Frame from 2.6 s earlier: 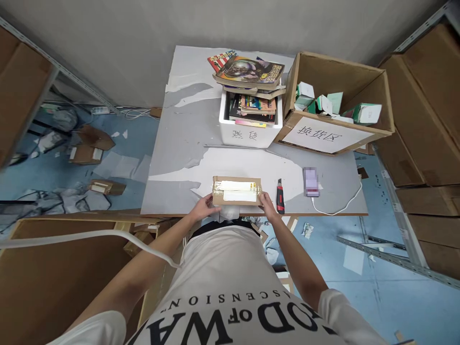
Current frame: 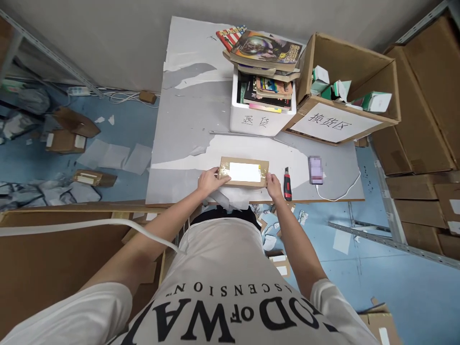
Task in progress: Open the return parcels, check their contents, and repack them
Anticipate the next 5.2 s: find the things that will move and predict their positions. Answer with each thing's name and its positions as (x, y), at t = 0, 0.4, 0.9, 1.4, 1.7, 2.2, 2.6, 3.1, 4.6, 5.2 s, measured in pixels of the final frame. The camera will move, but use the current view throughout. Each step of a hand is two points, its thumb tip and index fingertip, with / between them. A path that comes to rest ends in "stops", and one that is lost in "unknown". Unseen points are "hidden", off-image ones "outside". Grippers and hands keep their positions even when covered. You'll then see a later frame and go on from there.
small brown cardboard parcel: (244, 172) (243, 173) (242, 173) (241, 173) (240, 173) (241, 174) (242, 175) (245, 176) (248, 165) (247, 162)
red and black utility knife: (287, 185) (285, 180) (239, 172) (236, 171) (235, 170) (239, 175) (256, 174) (284, 181) (278, 174) (279, 184)
left hand: (228, 179)/(220, 169) (235, 189)/(245, 184) (235, 188)/(244, 186) (234, 188)/(244, 185) (233, 187)/(244, 185) (233, 188)/(243, 186) (233, 188)/(244, 185) (235, 189)/(246, 186) (242, 180)/(243, 152) (242, 176)/(240, 149)
right hand: (269, 174)/(267, 180) (283, 188)/(289, 181) (249, 179)/(237, 170) (252, 177)/(235, 170) (250, 175)/(233, 169) (253, 177)/(237, 170) (269, 178)/(252, 172) (302, 186)/(281, 178) (282, 179)/(279, 170) (283, 189)/(278, 179)

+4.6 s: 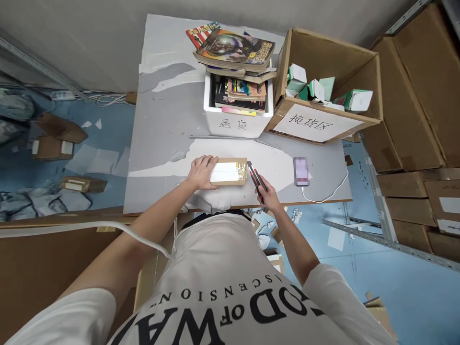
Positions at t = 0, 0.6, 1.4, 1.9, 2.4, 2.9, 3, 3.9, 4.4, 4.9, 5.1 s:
red and black utility knife: (256, 180) (257, 190) (256, 186) (256, 160) (250, 149) (260, 154) (264, 161) (249, 196) (250, 193) (255, 152) (256, 153)
left hand: (219, 187)/(219, 158) (219, 183)/(217, 155) (197, 157)/(198, 153) (203, 170)/(202, 168) (211, 182)/(211, 182) (217, 187)/(215, 188) (217, 187)/(215, 189) (216, 182)/(212, 178) (222, 148)/(225, 147) (205, 172)/(201, 174) (204, 177)/(198, 172)
right hand: (259, 186)/(260, 175) (260, 196)/(258, 184) (255, 185)/(254, 181) (254, 157)/(253, 157) (246, 142)/(248, 145) (254, 151)/(254, 151) (257, 159)/(257, 159) (249, 195)/(248, 189) (251, 193)/(251, 189) (254, 153)/(255, 153) (257, 155)/(257, 154)

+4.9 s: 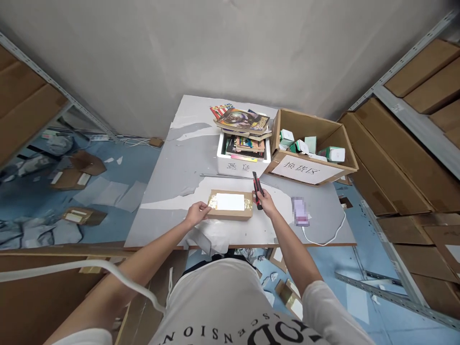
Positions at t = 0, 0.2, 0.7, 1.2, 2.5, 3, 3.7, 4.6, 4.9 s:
red and black utility knife: (257, 191) (258, 191) (260, 213) (264, 217) (266, 215) (262, 229) stops
left hand: (213, 207)/(208, 209) (211, 212)/(206, 207) (223, 222)/(225, 192) (223, 219)/(226, 193) (226, 229)/(232, 213) (227, 232)/(231, 213) (215, 221)/(217, 195) (221, 211)/(223, 210) (225, 217)/(219, 206)
right hand: (256, 191)/(257, 191) (259, 193)/(258, 192) (261, 217)/(262, 206) (266, 224)/(264, 212) (263, 213)/(268, 203) (239, 200)/(231, 193) (233, 215)/(230, 203) (240, 215)/(235, 218) (243, 212)/(245, 206)

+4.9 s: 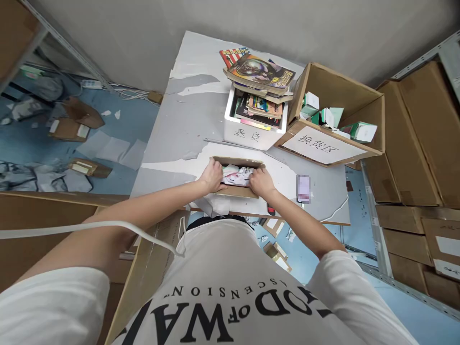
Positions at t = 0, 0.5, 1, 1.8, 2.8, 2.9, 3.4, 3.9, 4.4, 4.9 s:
small brown cardboard parcel: (236, 177) (235, 177) (236, 180) (235, 176) (235, 176) (235, 176) (232, 178) (224, 176) (221, 149) (210, 165)
crumpled white packing paper: (236, 175) (236, 175) (233, 175) (234, 170) (174, 171) (171, 170) (164, 177) stops
green and white product box: hidden hidden (230, 178) (230, 178) (230, 178) (221, 180) (230, 179) (227, 172) (250, 191) (238, 192)
left hand: (228, 187)/(221, 174) (225, 184)/(221, 167) (227, 187)/(231, 168) (227, 172)/(228, 174) (174, 181)/(154, 168) (180, 176)/(153, 159) (212, 190)/(216, 191) (208, 183)/(214, 187) (206, 160)/(212, 156) (231, 202)/(234, 180)
right hand: (246, 183)/(249, 178) (251, 180)/(245, 171) (241, 181)/(234, 178) (242, 179)/(236, 173) (213, 178)/(208, 169) (231, 179)/(226, 173) (220, 180)/(214, 174) (236, 180)/(233, 165) (256, 201)/(262, 188) (240, 201)/(243, 189)

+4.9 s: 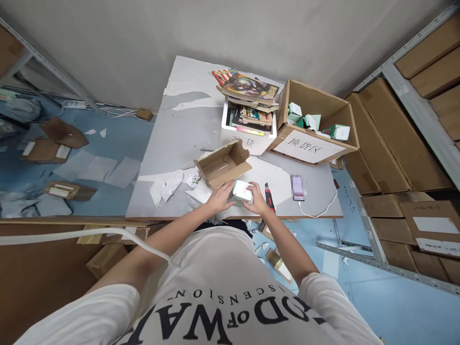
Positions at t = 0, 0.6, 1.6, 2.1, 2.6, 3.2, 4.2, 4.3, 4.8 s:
green and white product box: (242, 192) (244, 191) (239, 194) (239, 194) (241, 193) (259, 200) stops
cream bottle with metal cap: hidden hidden hidden hidden (243, 191) (248, 164) (240, 180) (242, 179) (251, 177)
left hand: (236, 203)/(236, 181) (242, 202)/(243, 176) (239, 204)/(239, 177) (239, 204)/(238, 178) (241, 205)/(237, 177) (251, 193)/(242, 168) (235, 207)/(238, 188) (236, 209)/(239, 189) (247, 208)/(245, 189)
right hand: (244, 202)/(245, 189) (255, 196)/(254, 180) (239, 199)/(239, 187) (235, 201)/(237, 182) (246, 196)/(242, 180) (269, 183)/(267, 173) (258, 154)/(259, 148) (260, 153)/(259, 149) (275, 147)/(263, 142)

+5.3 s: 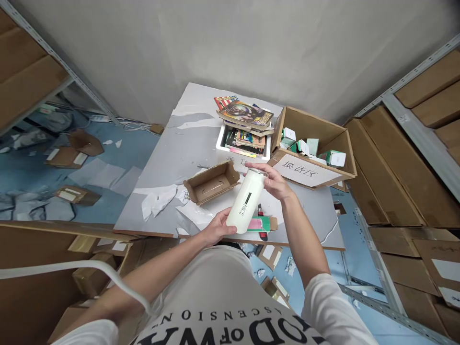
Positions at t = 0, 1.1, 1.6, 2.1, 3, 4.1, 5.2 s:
green and white product box: (255, 224) (255, 224) (255, 224) (255, 224) (253, 224) (231, 218) (230, 215)
cream bottle with metal cap: (246, 200) (249, 189) (241, 189) (238, 190) hidden (229, 215) hidden
left hand: (237, 230)/(242, 212) (241, 216)/(236, 198) (225, 207)/(234, 203) (223, 210)/(226, 204) (244, 237)/(254, 216) (230, 229)/(227, 208) (232, 226)/(228, 216)
right hand: (267, 179)/(253, 166) (263, 167)/(263, 162) (256, 170)/(256, 161) (253, 174)/(254, 163) unknown

